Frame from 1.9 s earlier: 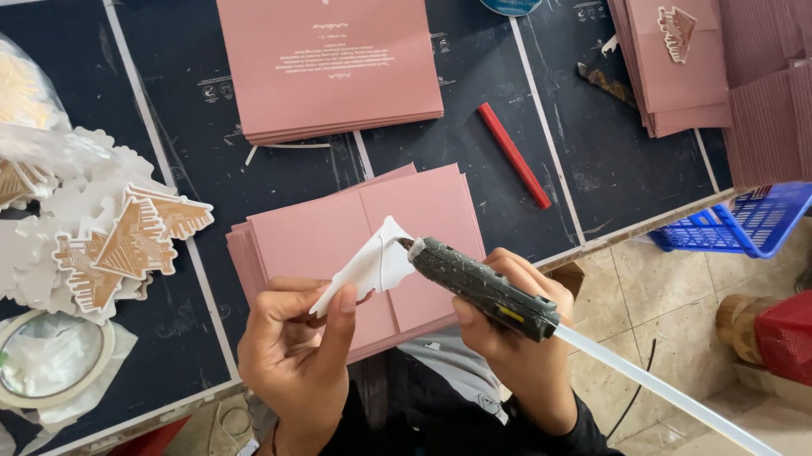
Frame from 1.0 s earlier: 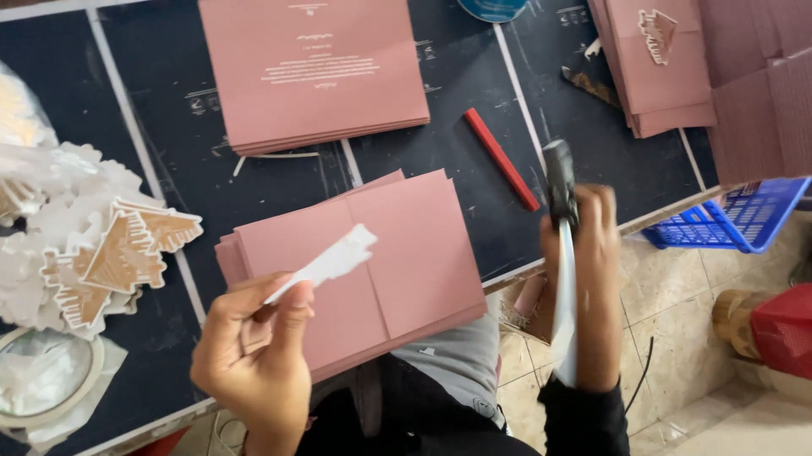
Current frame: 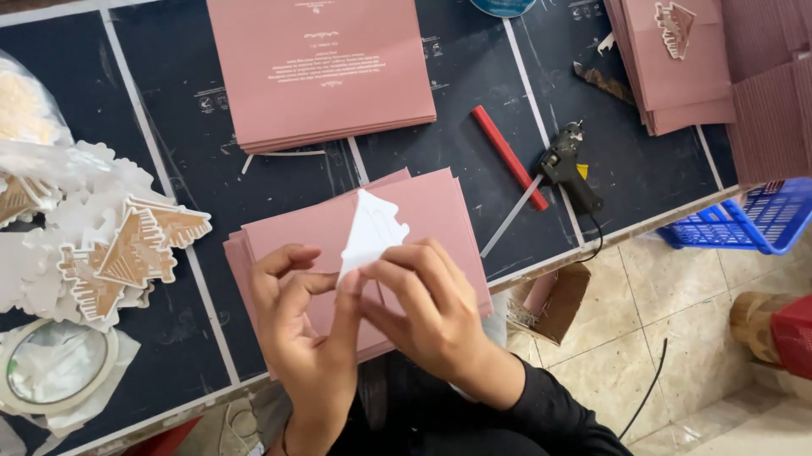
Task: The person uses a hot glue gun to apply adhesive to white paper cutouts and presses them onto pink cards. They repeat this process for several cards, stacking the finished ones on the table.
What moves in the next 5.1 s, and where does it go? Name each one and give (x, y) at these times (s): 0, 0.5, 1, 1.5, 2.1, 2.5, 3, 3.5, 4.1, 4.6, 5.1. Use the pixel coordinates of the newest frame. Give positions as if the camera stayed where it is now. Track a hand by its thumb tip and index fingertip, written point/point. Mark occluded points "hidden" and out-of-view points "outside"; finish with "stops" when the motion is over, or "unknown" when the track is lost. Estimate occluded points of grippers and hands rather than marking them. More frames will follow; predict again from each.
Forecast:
house-shaped paper cutout: (372, 234) (381, 251) (375, 269) (366, 269) (365, 269) (366, 269) (367, 268) (368, 269) (377, 277) stops
left hand: (349, 274)/(347, 287) (349, 289)/(337, 282) (346, 298)/(337, 306) (350, 297)/(336, 313) (348, 299)/(336, 315) (347, 301)/(336, 315) (349, 307)/(334, 319) (350, 310)/(313, 305) (447, 243)/(405, 131) (425, 192)/(407, 113) (301, 91)/(265, 6)
right hand: (356, 286)/(370, 271) (431, 254)/(434, 247) (419, 269)/(426, 266) (408, 265)/(411, 257) (403, 265)/(409, 263) (403, 265)/(409, 266) (405, 264)/(410, 267) (404, 267)/(425, 231) (547, 232)/(544, 224) (604, 206)/(599, 195) (572, 196)/(586, 171)

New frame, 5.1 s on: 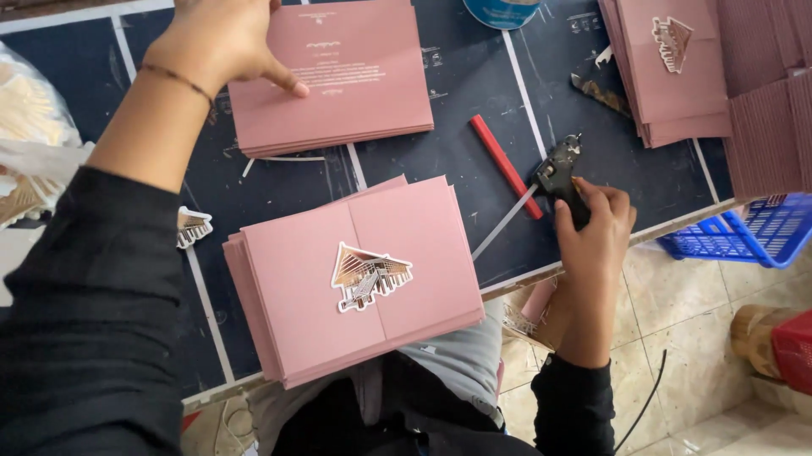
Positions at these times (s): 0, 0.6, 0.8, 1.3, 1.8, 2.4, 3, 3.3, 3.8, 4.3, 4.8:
black hot glue gun: (561, 177) (560, 179) (574, 190) (657, 201) (628, 240) (590, 282) (482, 314) (424, 346) (536, 271) (545, 291) (460, 328)
house-shaped paper cutout: (138, 245) (138, 245) (138, 245) (138, 245) (135, 249) (67, 267) (159, 278) (306, 280) (141, 272) (156, 289) (357, 276)
pink folded card: (330, 72) (322, 77) (370, 101) (375, 292) (377, 285) stops
left hand: (303, 97)/(270, 15) (277, 57)/(238, 18) (288, 100)/(285, 104) (341, 362)/(351, 355) (181, 262)/(98, 253) (27, 288)/(13, 297) (167, 297)/(113, 288) (292, 309)/(312, 313) (148, 244)/(120, 298) (176, 284)/(158, 281) (332, 298)/(325, 307)
right hand: (565, 204)/(579, 180) (558, 204)/(576, 178) (565, 205)/(589, 191) (646, 223)/(644, 203) (640, 271)/(613, 238) (600, 314)/(563, 277) (483, 340)/(471, 302) (417, 357)/(424, 339) (524, 279)/(508, 282) (541, 310)/(516, 297) (443, 340)/(452, 333)

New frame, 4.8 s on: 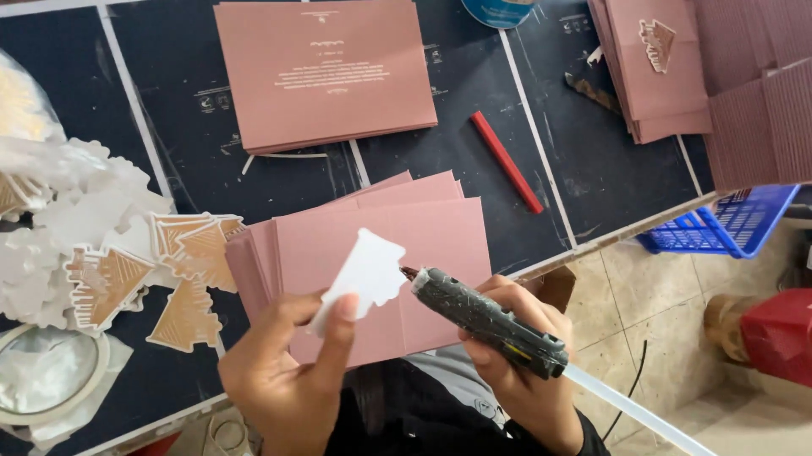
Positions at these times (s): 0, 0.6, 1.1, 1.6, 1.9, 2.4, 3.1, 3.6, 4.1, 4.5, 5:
black hot glue gun: (488, 322) (494, 311) (469, 339) (496, 305) (485, 322) (576, 166) (558, 175) stops
house-shaped paper cutout: (364, 276) (391, 291) (370, 275) (385, 285) (376, 279) (359, 253) (344, 244) (404, 143) (444, 190) (388, 249) (364, 276)
pink folded card: (387, 279) (387, 279) (387, 279) (387, 279) (387, 279) (387, 279) (387, 279) (341, 262) (369, 262) (356, 285) (356, 285)
left hand: (345, 298)/(336, 308) (377, 308)/(367, 311) (346, 298)/(338, 302) (364, 305)/(354, 316) (354, 304)/(344, 306) (326, 280)/(329, 271) (369, 282)/(355, 275) (356, 322)/(342, 278) (372, 312)/(363, 266) (272, 309)/(213, 262) (334, 304)/(324, 307)
right hand: (465, 336)/(468, 330) (473, 327)/(479, 317) (448, 352)/(464, 335) (472, 319)/(488, 317) (464, 337)/(486, 331) (565, 200)/(583, 179) (380, 296)/(385, 280) (447, 155)/(442, 147) (476, 188)/(480, 187) (439, 257)/(442, 250) (415, 280)/(418, 271)

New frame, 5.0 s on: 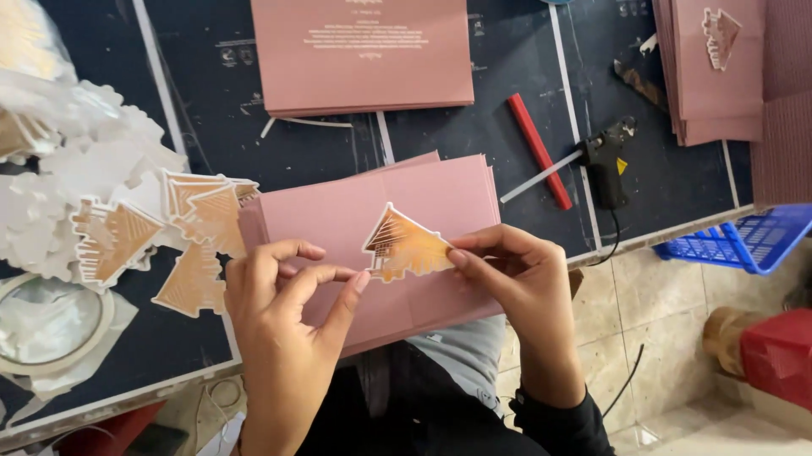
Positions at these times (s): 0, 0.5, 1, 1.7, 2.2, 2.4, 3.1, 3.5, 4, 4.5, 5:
house-shaped paper cutout: (405, 246) (398, 256) (399, 255) (400, 255) (398, 254) (398, 254) (429, 270) stops
pink folded card: (362, 42) (362, 42) (362, 42) (362, 42) (362, 42) (362, 42) (362, 42) (362, 42) (362, 42) (363, 39) (367, 114)
left hand: (365, 274)/(353, 275) (369, 289)/(357, 302) (372, 289)/(360, 302) (374, 290)/(361, 303) (371, 292)/(360, 305) (372, 291)/(360, 305) (357, 260)/(305, 189) (484, 269)/(467, 159) (479, 228)/(470, 108) (335, 46)/outside unknown
right hand: (448, 256)/(452, 248) (439, 256)/(439, 250) (439, 256)/(439, 249) (438, 255)/(440, 252) (436, 256)/(438, 253) (436, 256)/(440, 254) (470, 254)/(484, 237) (589, 225)/(590, 225) (620, 196)/(634, 181) (606, 192)/(625, 168) (598, 178)/(631, 155)

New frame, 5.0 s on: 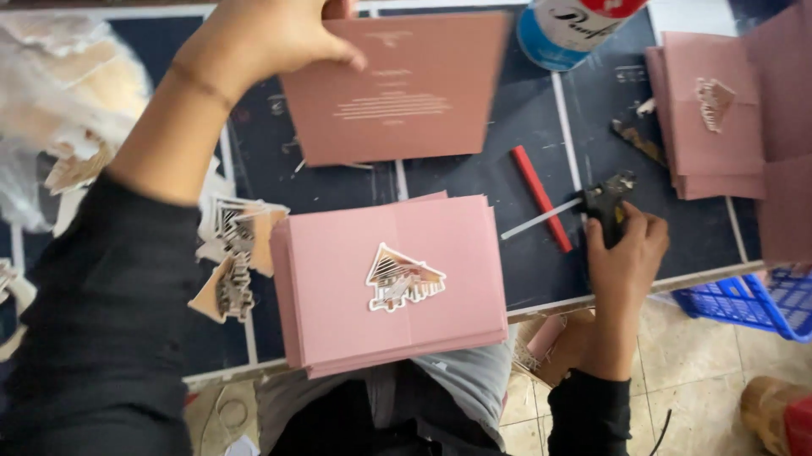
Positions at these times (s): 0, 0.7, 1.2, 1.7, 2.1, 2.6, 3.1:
black hot glue gun: (606, 206) (657, 230) (647, 246) (638, 259) (632, 269) (498, 364) (503, 345)
house-shaped paper cutout: (225, 290) (225, 290) (187, 296) (77, 329) (220, 282) (394, 298) (403, 300)
pink folded card: (388, 156) (381, 285) stops
right hand: (597, 224)/(628, 205) (655, 237)/(664, 227) (594, 325)/(596, 327) unknown

